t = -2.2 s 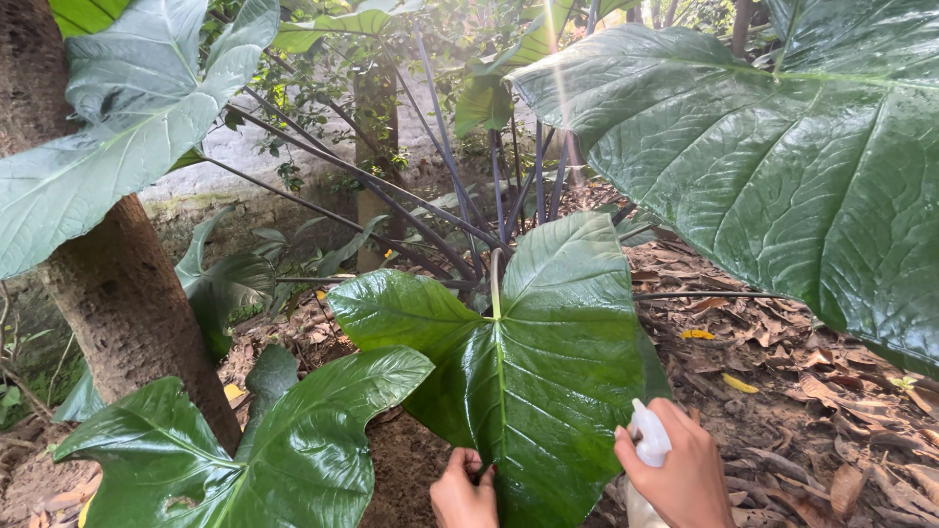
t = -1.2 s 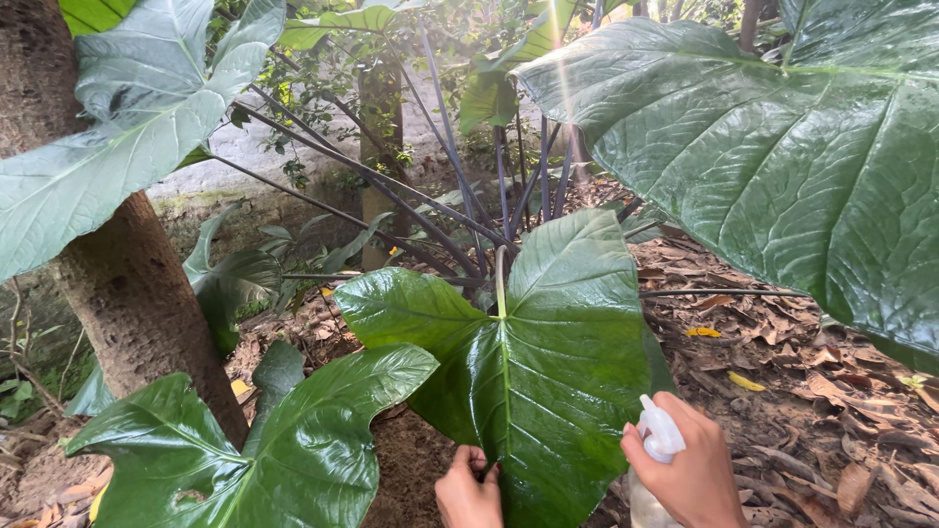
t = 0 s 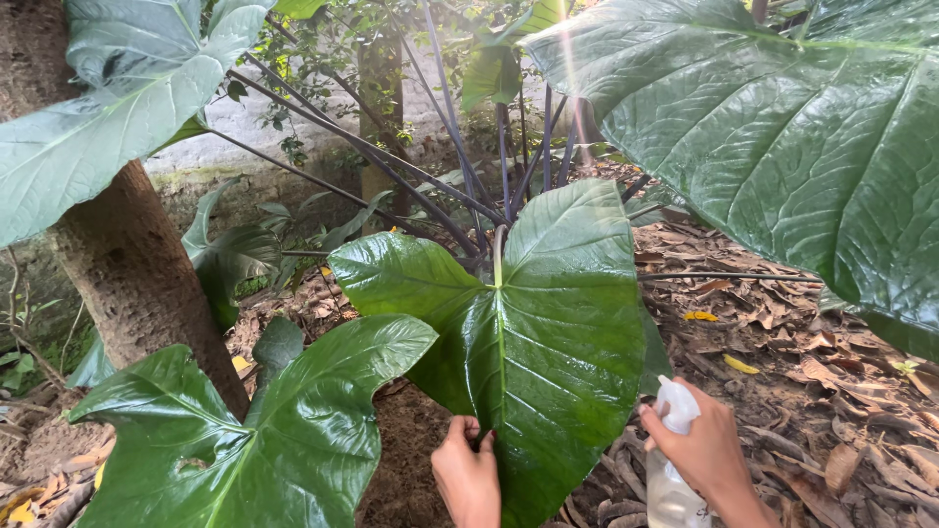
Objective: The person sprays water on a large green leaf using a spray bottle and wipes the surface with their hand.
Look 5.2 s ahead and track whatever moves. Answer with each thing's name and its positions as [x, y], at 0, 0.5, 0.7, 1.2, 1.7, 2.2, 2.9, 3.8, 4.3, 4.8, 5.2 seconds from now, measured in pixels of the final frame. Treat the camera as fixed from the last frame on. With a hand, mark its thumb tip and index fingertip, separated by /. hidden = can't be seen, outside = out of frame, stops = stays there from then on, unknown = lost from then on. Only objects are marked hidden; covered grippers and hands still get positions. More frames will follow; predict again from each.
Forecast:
clear spray bottle: [673, 462] [664, 480] [655, 484] [645, 491] [650, 460] [645, 442] [642, 407] [620, 415] [605, 424] [613, 433] [620, 436]
glossy green elephant ear leaf: [506, 334] [499, 322] [497, 318] [495, 314] [497, 315] [525, 316] [536, 307] [491, 358] [480, 386] [484, 397] [487, 388]
left hand: [489, 435]/[476, 427] [479, 419]/[464, 412] [481, 414]/[464, 408] [477, 410]/[461, 405] [485, 416]/[469, 409] [506, 402]/[458, 370] [574, 296]/[534, 252] [519, 362]/[490, 316] [509, 385]/[472, 350] [506, 390]/[465, 357] [508, 385]/[463, 355]
right hand: [641, 407]/[658, 411] [626, 446]/[637, 453] [617, 457]/[629, 462] [611, 471]/[622, 471] [615, 407]/[630, 385] [612, 416]/[627, 399] [618, 433]/[615, 407] [589, 403]/[605, 402] [572, 412]/[585, 400] [586, 401]/[599, 408] [592, 403]/[604, 413]

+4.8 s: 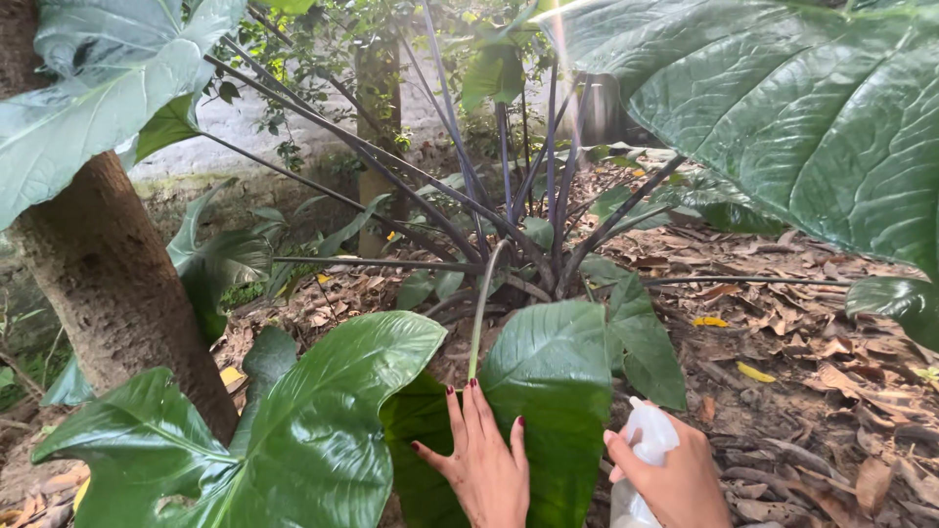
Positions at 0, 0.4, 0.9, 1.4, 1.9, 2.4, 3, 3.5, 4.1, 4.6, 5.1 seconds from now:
clear spray bottle: [641, 472] [649, 475] [649, 484] [642, 486] [636, 485] [632, 493] [621, 482] [613, 487] [627, 484] [637, 479] [649, 477]
glossy green elephant ear leaf: [491, 425] [495, 417] [499, 411] [508, 421] [511, 427] [512, 431] [512, 431] [511, 433] [511, 435] [506, 435] [504, 438]
left hand: [515, 418]/[469, 380] [518, 413]/[467, 379] [518, 407]/[467, 369] [543, 421]/[500, 378] [548, 428]/[512, 383] [548, 432]/[513, 386] [549, 436]/[515, 389] [550, 438]/[515, 391] [548, 440]/[516, 393] [544, 440]/[511, 393] [540, 441]/[506, 394]
right hand: [609, 434]/[624, 441] [616, 435]/[629, 447] [617, 443]/[629, 447] [605, 439]/[621, 440] [599, 439]/[615, 444] [594, 448]/[607, 454] [591, 434]/[605, 426] [580, 444]/[593, 438] [613, 420]/[619, 430] [623, 415]/[628, 429] [639, 407]/[644, 425]

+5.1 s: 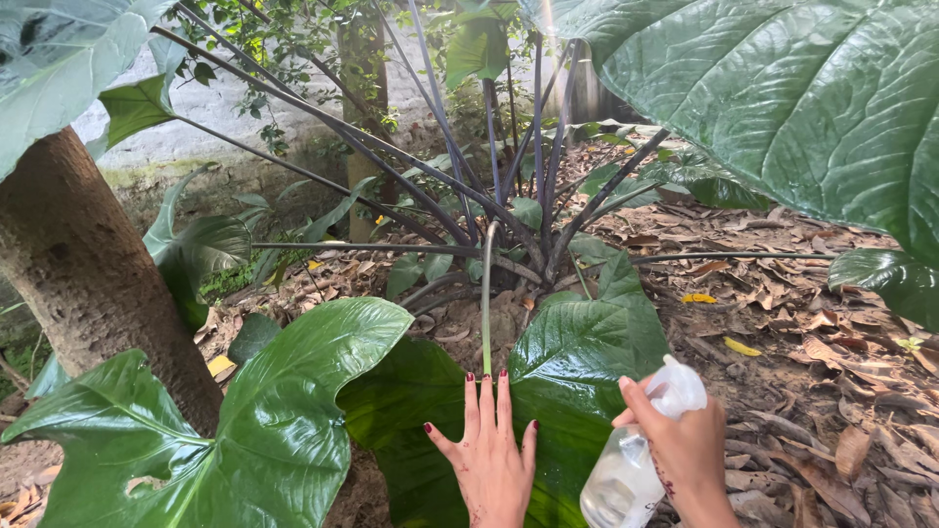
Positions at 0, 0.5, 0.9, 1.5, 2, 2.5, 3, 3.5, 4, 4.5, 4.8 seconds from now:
clear spray bottle: [637, 452] [654, 451] [654, 456] [649, 460] [642, 457] [627, 460] [643, 451] [651, 447] [628, 464] [628, 469] [628, 473]
glossy green elephant ear leaf: [494, 418] [490, 418] [490, 414] [490, 413] [492, 414] [493, 415] [493, 418] [494, 417] [496, 418] [493, 396] [496, 380]
right hand: [627, 383]/[633, 400] [645, 381]/[649, 399] [633, 394]/[640, 405] [619, 407]/[626, 420] [618, 402]/[626, 411] [597, 409]/[607, 420] [627, 385]/[637, 399] [635, 382]/[643, 399] [585, 415]/[604, 429] [589, 421]/[604, 428] [587, 423]/[601, 406]

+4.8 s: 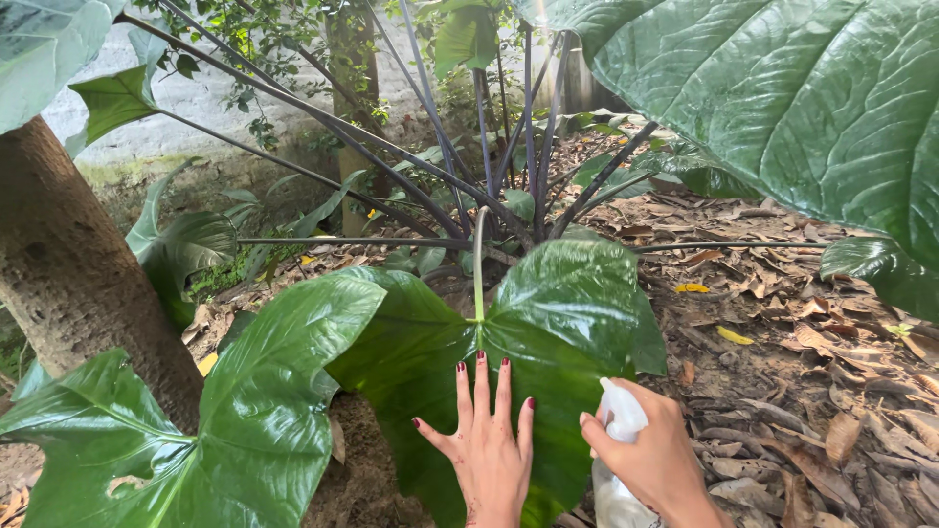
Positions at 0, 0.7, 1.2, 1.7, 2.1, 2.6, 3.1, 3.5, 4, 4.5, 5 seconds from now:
clear spray bottle: [621, 462] [614, 470] [544, 468] [459, 443] [305, 312] [170, 309] [85, 286] [63, 294] [44, 305] [119, 351] [194, 450]
glossy green elephant ear leaf: [487, 371] [476, 292] [406, 83] stops
matte grey-green elephant ear leaf: [40, 44] [40, 44] [40, 44] [40, 44] [40, 44] [40, 44] [40, 44] [40, 44] outside outside outside
left hand: [526, 401]/[500, 361] [519, 401]/[491, 355] [441, 368]/[378, 308] [233, 375]/[158, 304] [16, 340]/outside outside outside outside/[11, 238] [43, 239]/[49, 229] [25, 295]/outside [160, 414]/[44, 419]
right hand: [580, 413]/[594, 395] [572, 434]/[583, 435] [506, 422]/[512, 411] [412, 375]/[421, 369] [224, 216]/[280, 232] [70, 191]/[160, 207] outside/[65, 186] outside/[53, 186] outside/[48, 199] [19, 239]/[121, 257] [119, 363]/[181, 350]

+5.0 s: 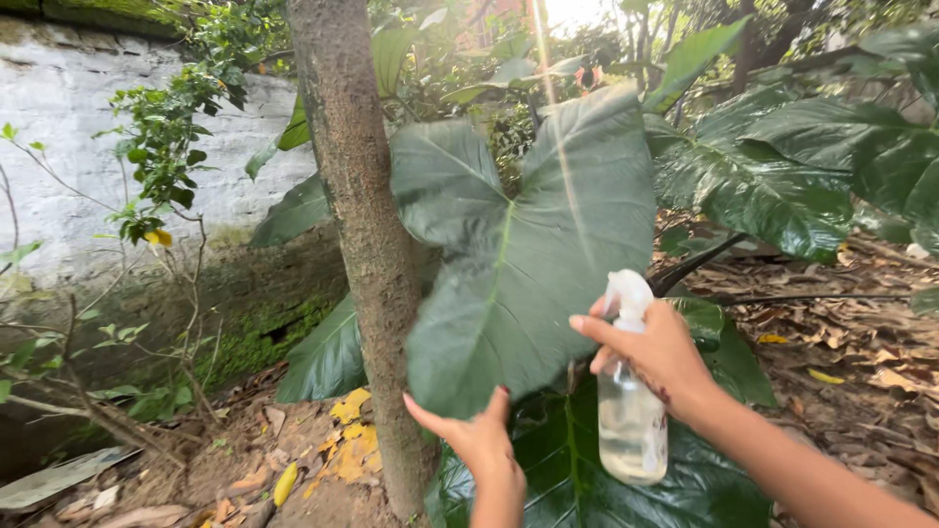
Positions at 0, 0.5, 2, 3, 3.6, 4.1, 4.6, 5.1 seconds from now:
clear spray bottle: [631, 384] [632, 517] outside outside outside stops
matte grey-green elephant ear leaf: [516, 249] [548, 334] [531, 354] stops
left hand: [501, 390]/[406, 392] outside outside/[442, 522] outside/[450, 525] outside/[450, 518] outside/[450, 517] stops
right hand: [578, 329]/[593, 327] [581, 468]/[599, 460] outside outside outside outside outside outside

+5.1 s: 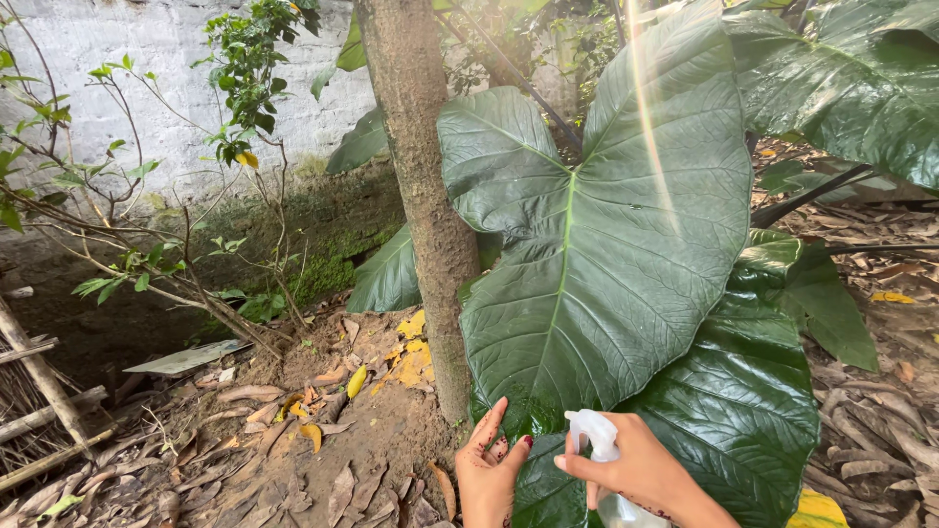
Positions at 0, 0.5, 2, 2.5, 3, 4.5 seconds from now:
clear spray bottle: [607, 477] [613, 475] [652, 448] [677, 441] [690, 440] [683, 456]
right hand: [560, 465]/[579, 465] [567, 459]/[586, 463] [608, 398]/[623, 410] [635, 386]/[650, 397] [650, 387]/[663, 403] [636, 424]/[647, 428]

